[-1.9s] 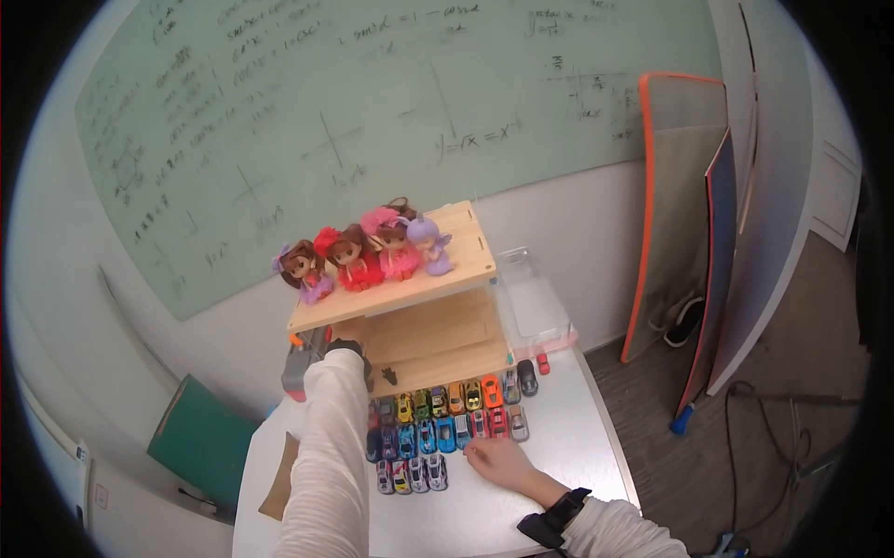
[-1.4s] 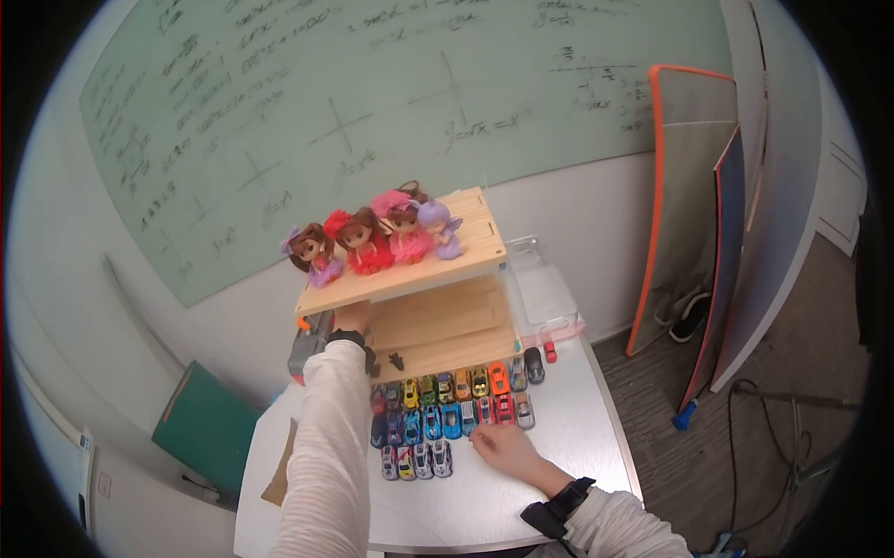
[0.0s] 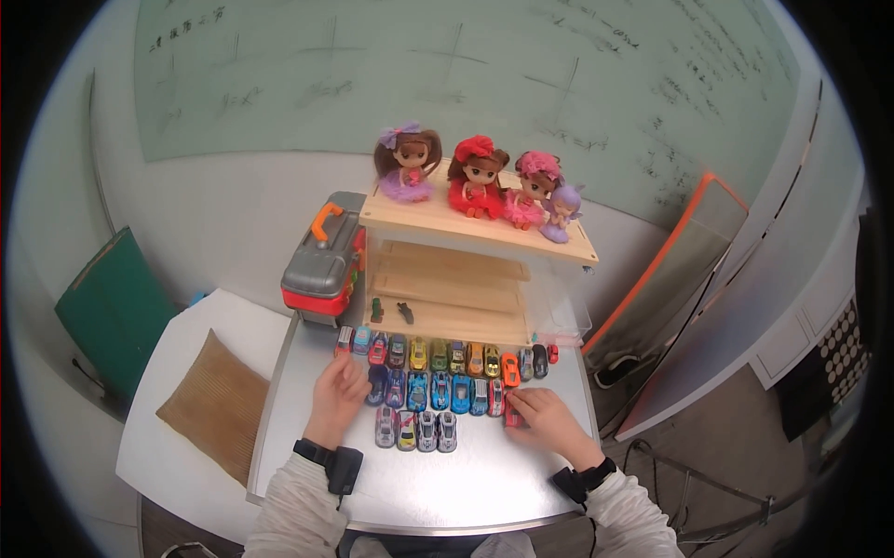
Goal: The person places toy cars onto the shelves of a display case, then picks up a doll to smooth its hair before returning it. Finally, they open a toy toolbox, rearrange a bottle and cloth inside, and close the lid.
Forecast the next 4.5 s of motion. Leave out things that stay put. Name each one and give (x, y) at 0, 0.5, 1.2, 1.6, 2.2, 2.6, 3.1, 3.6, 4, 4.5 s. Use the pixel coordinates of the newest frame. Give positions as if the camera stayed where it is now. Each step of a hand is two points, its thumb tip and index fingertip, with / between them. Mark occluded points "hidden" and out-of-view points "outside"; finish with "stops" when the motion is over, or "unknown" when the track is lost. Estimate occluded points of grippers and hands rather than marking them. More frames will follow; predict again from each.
red toy car: (513, 412) (510, 401) (501, 322) hidden hidden hidden hidden hidden hidden hidden
silver toy car with orange markings: (533, 426) (527, 454) (527, 454) (527, 454) (527, 454) (527, 454) (527, 454) (528, 456) (456, 274) hidden
right hand: (514, 427)/(513, 397) (517, 412)/(516, 398) (516, 348)/(507, 326) (432, 248)/(430, 234) (423, 237)/(426, 228) (418, 244)/(426, 229) (508, 419)/(509, 401) (526, 471)/(521, 436) (454, 295)/(458, 257) (437, 253)/(435, 232)

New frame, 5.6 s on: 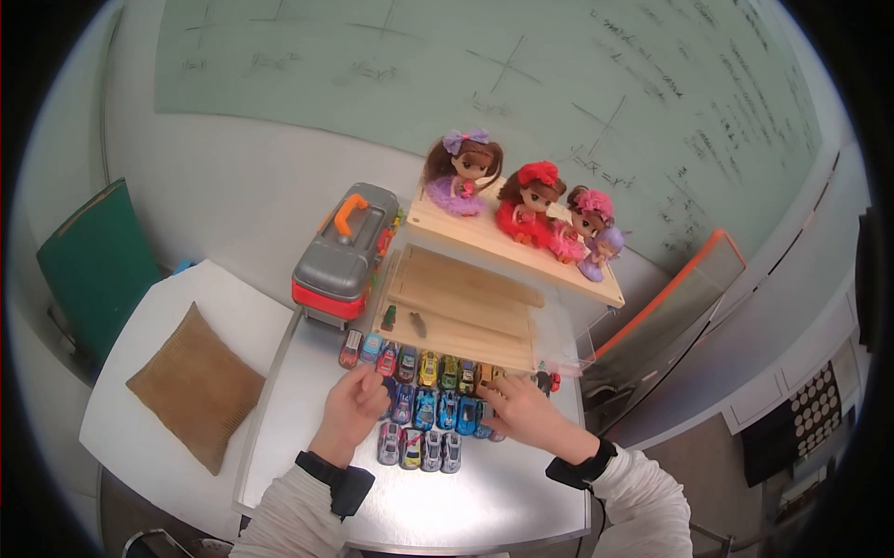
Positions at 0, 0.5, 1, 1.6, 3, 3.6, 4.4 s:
gray-blue toy car: (483, 420) (485, 417) (491, 275) hidden hidden hidden hidden
red and silver toy car: (497, 434) (497, 434) (497, 434) (497, 434) (497, 434) (498, 423) (502, 380)
right hand: (488, 422)/(482, 389) (494, 434)/(491, 404) (501, 296)/(506, 279) (480, 255)/(484, 245) (481, 267)/(491, 260) (498, 443)/(503, 411) (505, 402)/(501, 387)

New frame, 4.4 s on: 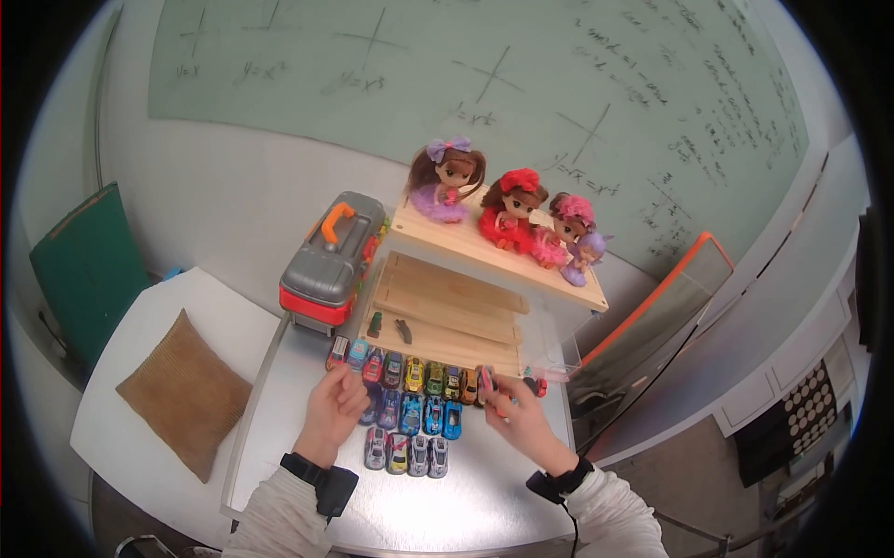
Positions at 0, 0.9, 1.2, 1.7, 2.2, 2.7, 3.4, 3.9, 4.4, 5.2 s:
gold and black toy car: (484, 389) (484, 389) (484, 389) (484, 389) (491, 384) (507, 294) hidden hidden hidden hidden
right hand: (490, 406)/(485, 391) (471, 270)/(478, 258) (475, 282)/(487, 265) (491, 411)/(494, 389) (499, 401)/(500, 389) (517, 323)/(516, 306) (501, 273)/(503, 252) (455, 420)/(459, 402) (449, 479)/(447, 450) (528, 280)/(530, 270)

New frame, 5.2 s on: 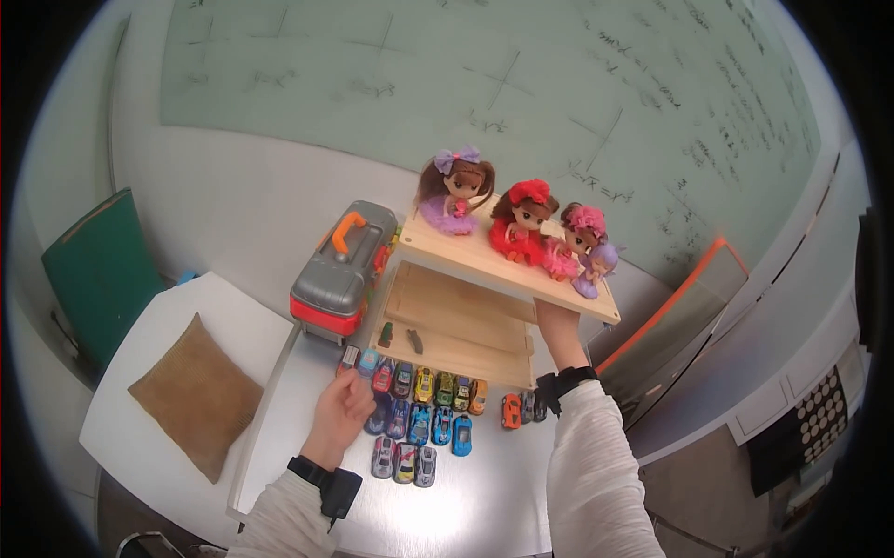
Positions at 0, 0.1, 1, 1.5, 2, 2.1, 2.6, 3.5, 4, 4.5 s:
bright blue toy car: (461, 435) (461, 435) (461, 435) (461, 435) (461, 435) (461, 435) (461, 435) (468, 439) (483, 436) (484, 439)
left hand: (352, 371)/(349, 391) (352, 370)/(349, 390) (353, 370)/(352, 392) (354, 371)/(352, 391) (354, 372)/(353, 392) (354, 372)/(353, 392) (354, 372)/(353, 392) (348, 373)/(346, 394) (329, 379)/(328, 399) (329, 378)/(329, 397)
right hand: (539, 291)/(542, 281) (533, 286)/(534, 277) (511, 403)/(511, 381) (516, 424)/(512, 409) (544, 309)/(545, 295) (542, 299)/(544, 286) (536, 295)/(545, 284) (464, 459)/(472, 427) (489, 457)/(485, 437) (485, 455)/(479, 437)

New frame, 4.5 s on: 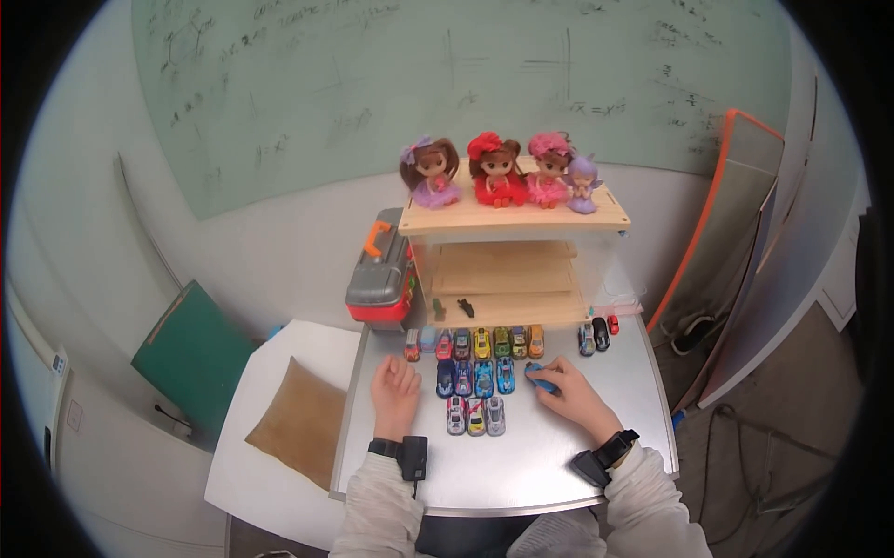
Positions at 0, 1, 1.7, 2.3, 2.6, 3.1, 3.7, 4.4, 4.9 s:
bright blue toy car: (539, 377) (540, 378) (513, 305) (438, 254) stops
yellow toy car: (482, 343) (482, 343) (482, 343) (482, 343) (482, 343) (482, 343) (479, 343) (462, 247) (455, 255)
right hand: (542, 392)/(533, 376) (539, 393)/(532, 375) (512, 317)/(512, 293) (436, 264)/(443, 245) (436, 265)/(438, 247) (478, 325)/(479, 305) (483, 354)/(483, 333) (469, 255)/(470, 246) (463, 264)/(459, 252)

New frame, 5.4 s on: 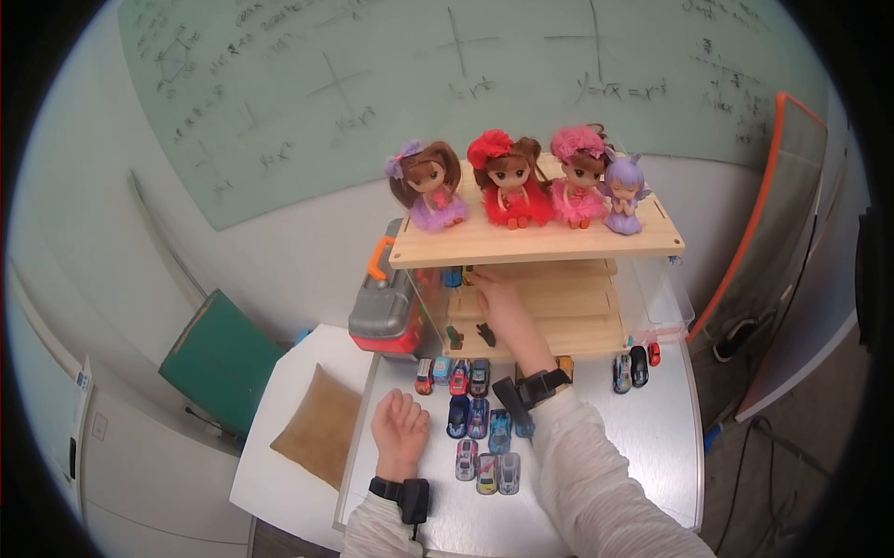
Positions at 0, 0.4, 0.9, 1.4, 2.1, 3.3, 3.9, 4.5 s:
dark gray toy car: (479, 377) (479, 377) hidden hidden hidden (501, 276) (505, 270) (494, 272)
right hand: (480, 293)/(472, 275) (480, 292)/(480, 282) (470, 360)/(468, 359) (471, 376)/(470, 366) (457, 355)/(460, 350) (499, 281)/(504, 262) (505, 285)/(495, 262) (501, 287)/(504, 270)

